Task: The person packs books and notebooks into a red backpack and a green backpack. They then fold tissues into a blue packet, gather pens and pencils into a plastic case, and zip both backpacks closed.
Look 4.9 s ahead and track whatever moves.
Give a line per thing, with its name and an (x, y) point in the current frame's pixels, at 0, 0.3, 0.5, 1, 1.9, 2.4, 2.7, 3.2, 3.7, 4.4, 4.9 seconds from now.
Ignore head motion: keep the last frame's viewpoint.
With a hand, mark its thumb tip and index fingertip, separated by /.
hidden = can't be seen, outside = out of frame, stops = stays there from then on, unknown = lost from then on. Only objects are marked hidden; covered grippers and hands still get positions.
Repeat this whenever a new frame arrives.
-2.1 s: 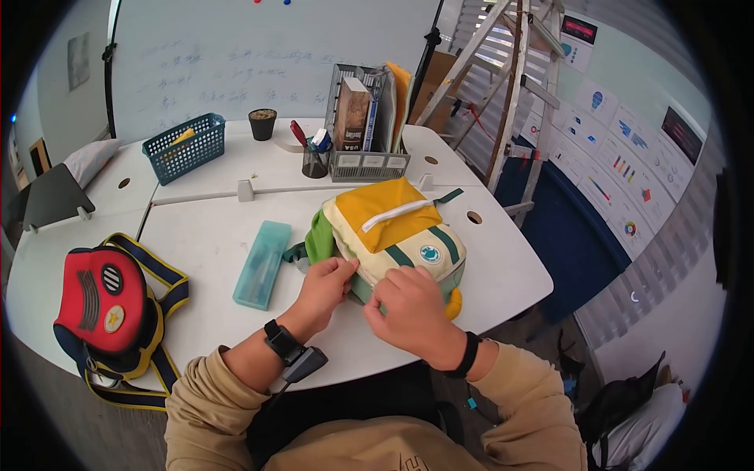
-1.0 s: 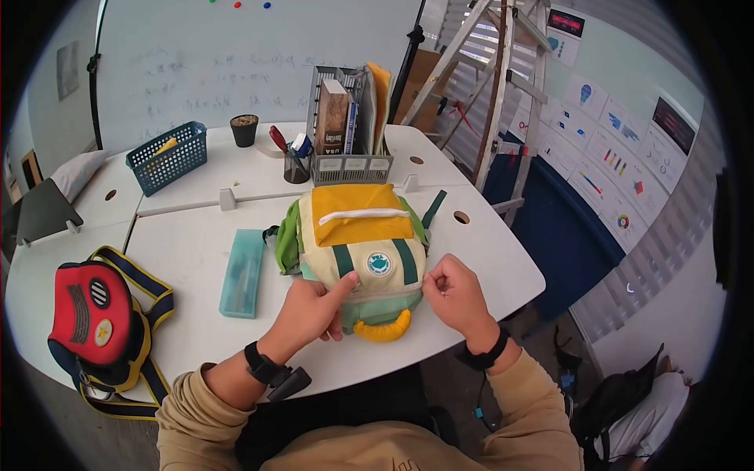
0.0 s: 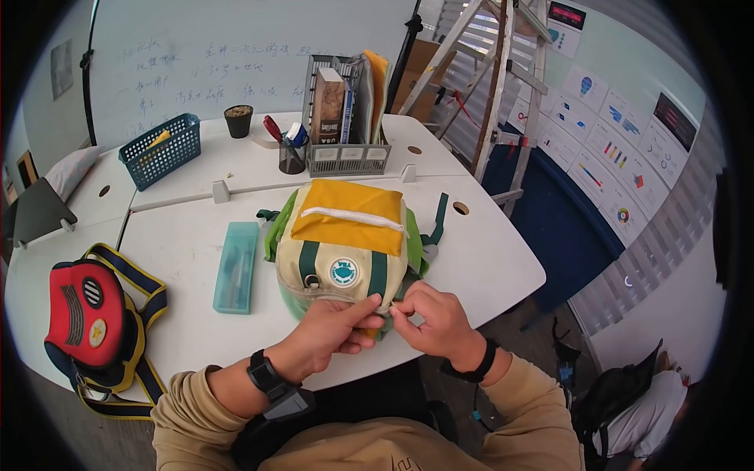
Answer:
green, cream and yellow backpack: (345, 250) (342, 250) (342, 250) (381, 240) (428, 237) stops
left hand: (376, 296)/(375, 318) (371, 302)/(366, 321) (372, 303)/(365, 322) (353, 290)/(344, 290) (298, 264)/(283, 238) (78, 361)/(62, 346) (80, 368)/(75, 365) (74, 390)/(68, 387) (79, 379)/(75, 377) (95, 395)/(95, 399) (89, 386)/(106, 402)
right hand: (396, 311)/(408, 313) (404, 293)/(415, 296) (417, 264)/(427, 267) (462, 228)/(467, 234) (469, 255)/(477, 247) (351, 320)/(350, 308) (241, 373)/(234, 360) (169, 426)/(164, 416) (134, 417)/(127, 399) (90, 391)/(118, 397) (100, 391)/(117, 396)

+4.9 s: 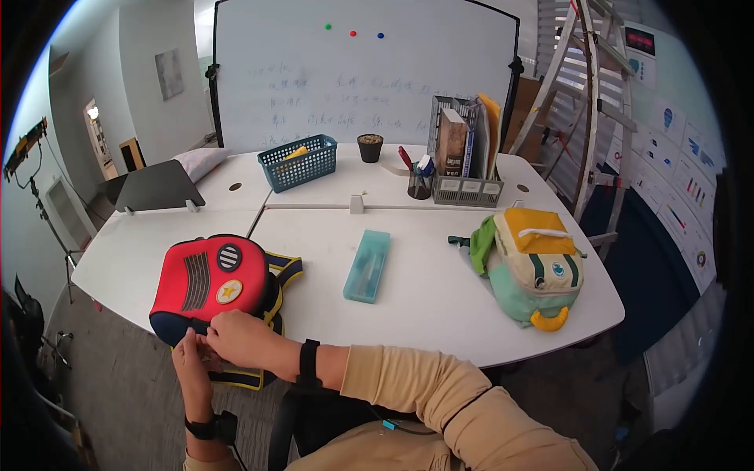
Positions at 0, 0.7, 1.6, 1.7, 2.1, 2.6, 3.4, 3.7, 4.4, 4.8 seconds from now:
red backpack with navy straps: (216, 286) (212, 285) (213, 302) (210, 302) (218, 272) (233, 278) (255, 241) stops
left hand: (197, 327)/(208, 345) (174, 295)/(184, 304) (208, 351)/(217, 362) (205, 350)/(215, 360) (184, 320)/(174, 316) (246, 330)/(238, 320) (296, 259)/(288, 236) (378, 265)/(352, 249) (370, 258)/(355, 245) (294, 234)/(294, 223)
right hand: (209, 333)/(224, 343) (250, 336)/(263, 338) (272, 298)/(285, 299) (269, 292)/(281, 292) (242, 312)/(256, 311) (264, 277)/(281, 278) (400, 244)/(410, 241) (403, 246)/(409, 246) (388, 255)/(393, 245) (371, 250)/(373, 237)

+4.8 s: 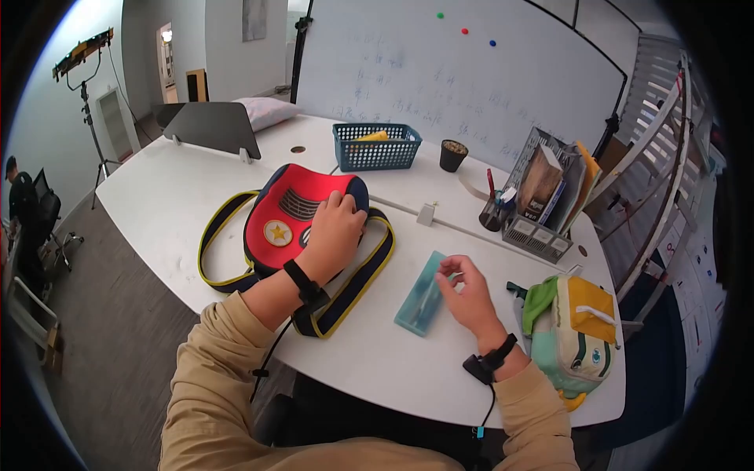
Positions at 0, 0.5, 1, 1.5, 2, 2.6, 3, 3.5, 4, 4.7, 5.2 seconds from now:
red backpack with navy straps: (302, 220) (299, 221) (302, 226) (310, 232) (313, 243) (312, 240) (310, 234) (318, 239) stops
teal plastic pencil case: (424, 293) (424, 293) (424, 293) (424, 293) (424, 288) (358, 244) hidden hidden hidden hidden hidden
left hand: (357, 231)/(361, 219) (325, 275)/(330, 267) (229, 270)/(242, 259) (296, 244)/(297, 237) (315, 216)/(313, 209) (327, 226)/(326, 217) (320, 256)/(324, 246) (280, 296)/(270, 292) (280, 286)/(277, 291) (291, 289)/(289, 300) (272, 270)/(272, 290)
right hand: (436, 278)/(443, 264) (350, 241)/(335, 227) (348, 244)/(335, 230) (375, 291)/(370, 265) (417, 318)/(448, 287) (352, 256)/(364, 247) (339, 241)/(339, 235) (315, 312)/(334, 312) (288, 327)/(305, 316) (288, 315)/(302, 318) (342, 308)/(352, 312)

